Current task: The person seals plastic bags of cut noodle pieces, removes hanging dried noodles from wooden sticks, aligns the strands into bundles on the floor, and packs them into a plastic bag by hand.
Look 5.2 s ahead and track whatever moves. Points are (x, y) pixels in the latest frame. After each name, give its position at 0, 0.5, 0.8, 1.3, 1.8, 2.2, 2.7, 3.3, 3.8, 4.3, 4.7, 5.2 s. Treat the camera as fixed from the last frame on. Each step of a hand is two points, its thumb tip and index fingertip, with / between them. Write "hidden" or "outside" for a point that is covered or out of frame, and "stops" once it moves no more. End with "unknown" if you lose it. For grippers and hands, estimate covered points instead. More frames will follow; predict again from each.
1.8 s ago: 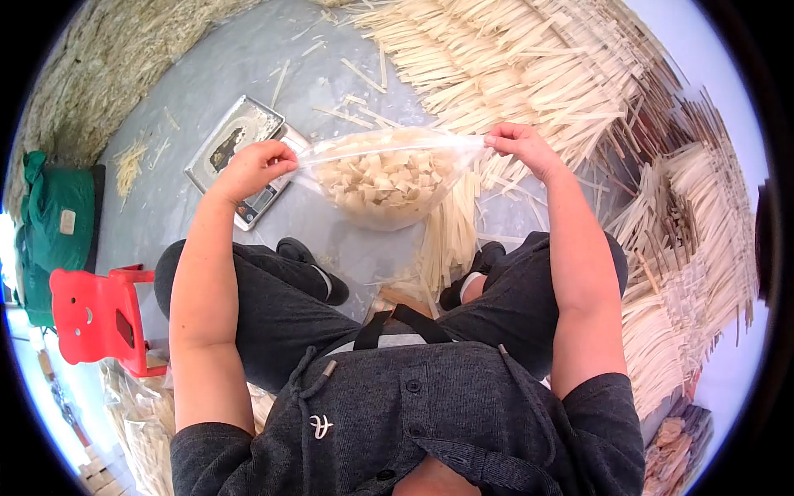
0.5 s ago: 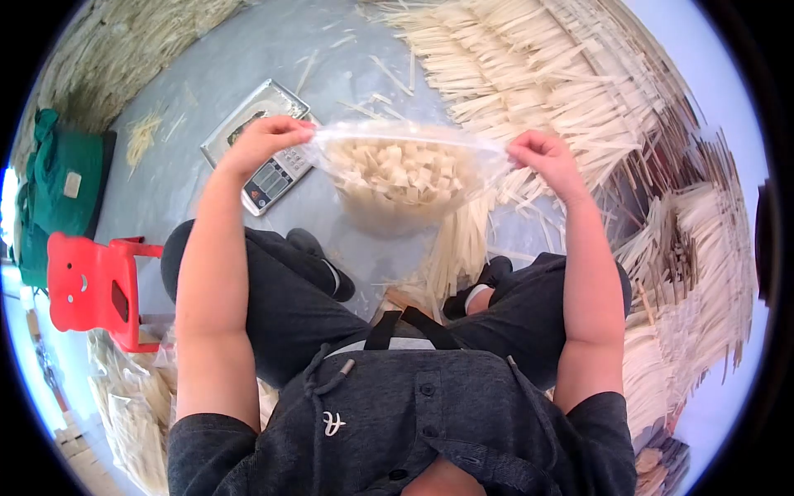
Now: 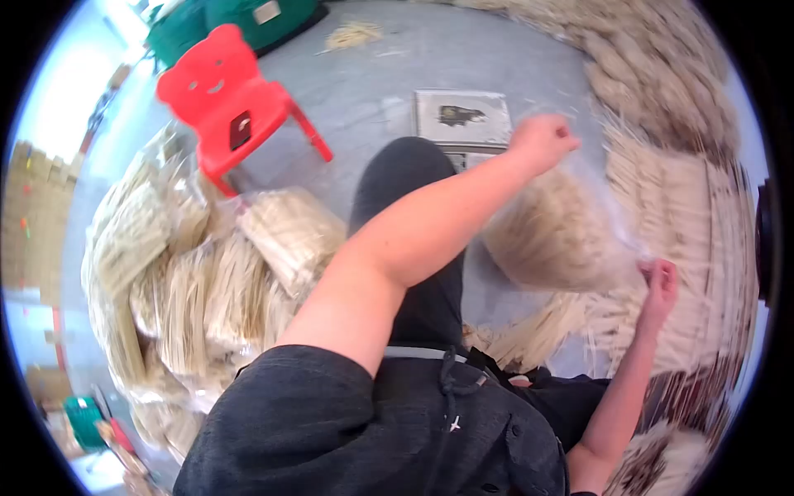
clear plastic bag of dried noodles: (555, 229) (469, 88) (465, 184) (319, 253) (135, 314) (142, 343) (162, 390) hidden hidden hidden hidden hidden
right hand: (658, 264)/(655, 263) (712, 242)/(707, 196) (574, 209)/(572, 172) (394, 262)/(390, 127) (235, 359)/(169, 319) (458, 223)/(432, 181) (567, 246)/(562, 214) (643, 374)/(642, 366) (617, 455)/(618, 448) outside (604, 482)/(597, 477) (609, 495)/outside

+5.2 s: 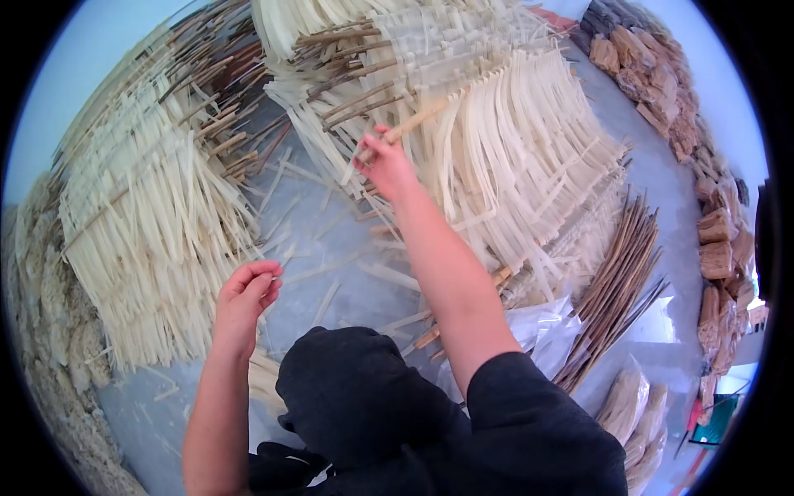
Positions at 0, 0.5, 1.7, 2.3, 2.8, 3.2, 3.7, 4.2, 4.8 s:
long wooden drying stick: (465, 89) (442, 147) (285, 242) (294, 277) (224, 292) (246, 308) (254, 310) (242, 311) (247, 300)
large bundle of flat dried noodles: (515, 149) (509, 168) (326, 247) (319, 298) (247, 305) (267, 312) (272, 318) (265, 324) (278, 319)
left hand: (266, 276)/(273, 266) (369, 246)/(359, 238) (213, 403)/(212, 394) (194, 421)/(193, 415) (147, 423)/(131, 413) (173, 411)/(161, 400) (171, 408)/(164, 400) (147, 401)/(149, 390) (149, 392)/(154, 381)
right hand: (369, 137)/(377, 130) (293, 313)/(282, 295) (245, 325)/(224, 306) (374, 127)/(372, 128) (309, 147)/(292, 155) (296, 214)/(289, 217) (309, 199)/(301, 199) (308, 213)/(304, 223) (303, 216)/(291, 217)

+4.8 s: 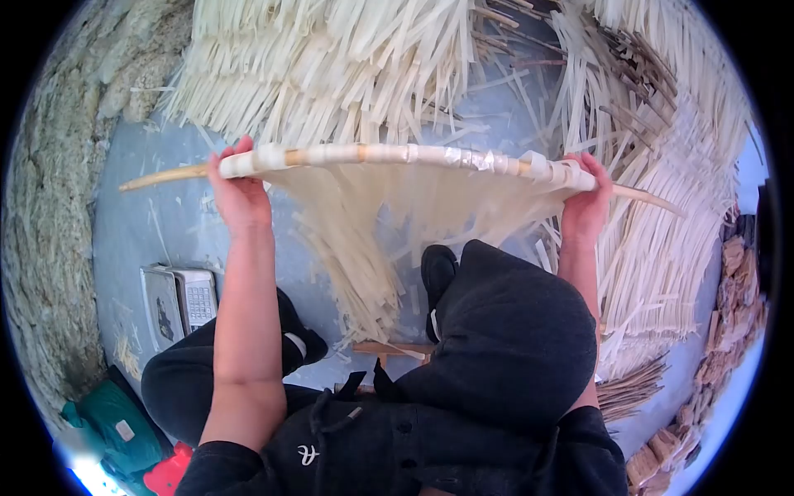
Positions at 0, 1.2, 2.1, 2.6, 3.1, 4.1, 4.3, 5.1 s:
long wooden drying stick: (409, 154) (421, 156) (385, 215) (379, 219) (419, 223) (439, 222) (466, 222) (474, 225)
large bundle of flat dried noodles: (409, 192) (425, 196) (356, 267) (339, 258) (333, 259) (348, 278) (356, 275) (348, 274)
left hand: (215, 162)/(236, 153) (305, 150)/(339, 140) (275, 226)/(281, 235) (429, 221)/(425, 203) (405, 229)/(401, 219) (382, 239)/(374, 227) (381, 239)/(374, 226) (365, 239)/(360, 230)
right hand: (598, 171)/(579, 155) (558, 161)/(524, 141) (472, 199)/(467, 199) (476, 201)/(467, 201) (546, 202)/(539, 207) (486, 227)/(493, 220) (529, 229)/(537, 222) (514, 235)/(520, 225)

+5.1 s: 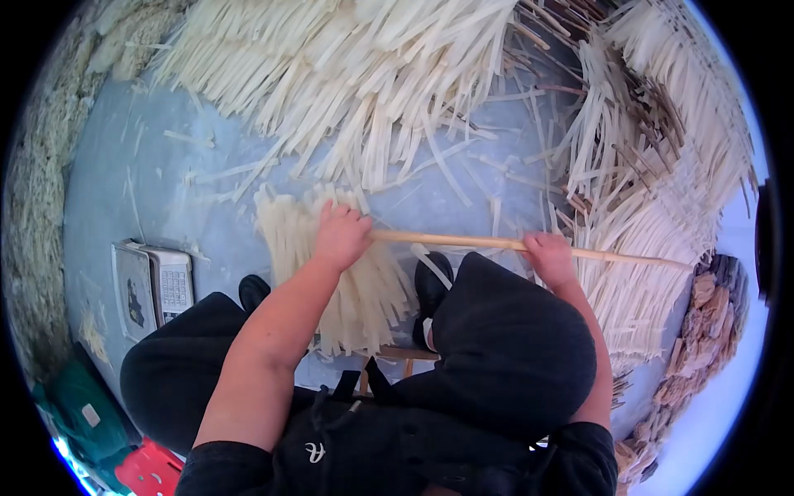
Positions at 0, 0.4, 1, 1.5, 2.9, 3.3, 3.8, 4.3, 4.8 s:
long wooden drying stick: (484, 242) (518, 252) (610, 283) (668, 480) hidden hidden hidden hidden hidden
large bundle of flat dried noodles: (341, 273) (343, 274) (329, 270) (329, 270) (329, 270) (329, 270) (326, 261) (336, 263) (340, 267)
left hand: (368, 241)/(364, 231) (370, 242)/(366, 229) (429, 224)/(461, 197) (625, 458)/(614, 449) (184, 425)/(189, 351) (222, 234)/(213, 227) (288, 251)/(254, 255) (327, 253)/(286, 253) (321, 249)/(275, 251)
right hand: (520, 256)/(528, 248) (585, 265)/(588, 258) (662, 314)/(669, 304) (665, 483)/(683, 456) (533, 384)/(537, 379) (659, 353)/(668, 300) (367, 244)/(406, 219) (297, 201)/(302, 167) (280, 168)/(291, 150)

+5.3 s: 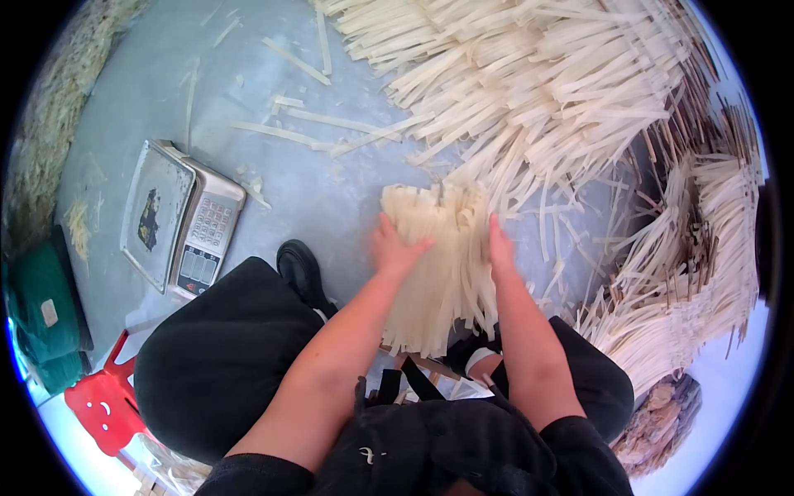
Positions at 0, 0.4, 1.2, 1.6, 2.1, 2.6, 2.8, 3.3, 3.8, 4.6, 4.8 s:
handful of loose noodle strands: (308, 58) (308, 58) (323, 45) (328, 67) (360, 137) (370, 88) (377, 97) (364, 112) (306, 111) (284, 146) (286, 158)
left hand: (431, 244)/(377, 216) (401, 155)/(377, 166) (328, 66)/(327, 53) (334, 91)/(325, 86) (360, 145)/(345, 151) (370, 98)/(357, 90) (379, 102)/(369, 95) (370, 111)/(356, 110) (313, 113)/(302, 114) (296, 146)/(281, 160) (291, 155)/(267, 168)
right hand: (490, 218)/(492, 232) (506, 222)/(511, 237) stops

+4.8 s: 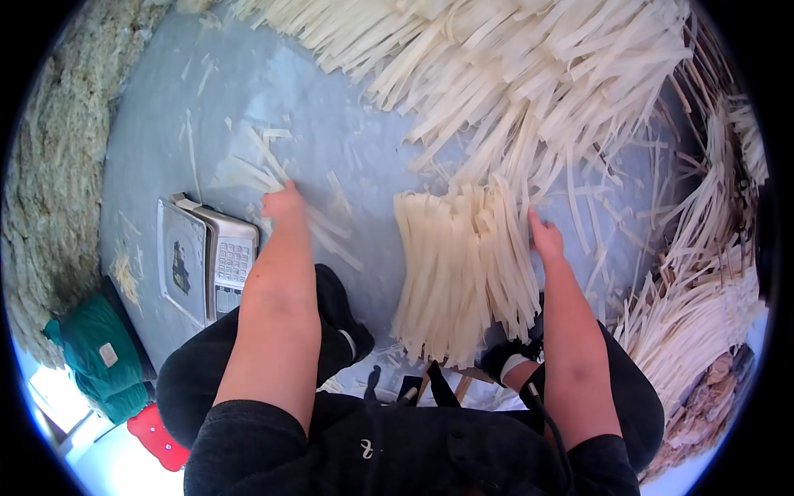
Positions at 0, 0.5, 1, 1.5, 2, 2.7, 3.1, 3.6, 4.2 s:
large bundle of flat dried noodles: (463, 268) (463, 268) (463, 268) (463, 268) (463, 268) (460, 276) (445, 269) (444, 278) (446, 276)
handful of loose noodle strands: (288, 188) (300, 191) (488, 366) (476, 421) (465, 387) hidden hidden hidden hidden
few stray noodle strands: hidden hidden hidden hidden hidden (592, 365) (592, 365) (581, 324) (578, 307)
left hand: (292, 184)/(274, 200) (299, 184)/(289, 191) (500, 372)/(498, 364) (502, 457)/(508, 441) (493, 375)/(494, 366) (411, 270)/(381, 261) (446, 275)/(403, 255) (443, 279)/(389, 249) (446, 279)/(383, 252)
right hand: (530, 210)/(542, 228) (540, 213)/(537, 234) (594, 240)/(598, 202) (519, 346)/(547, 306) (497, 367)/(526, 303) (496, 284)/(515, 255) (473, 259)/(493, 252) (559, 300)/(564, 297) (589, 299)/(587, 282)

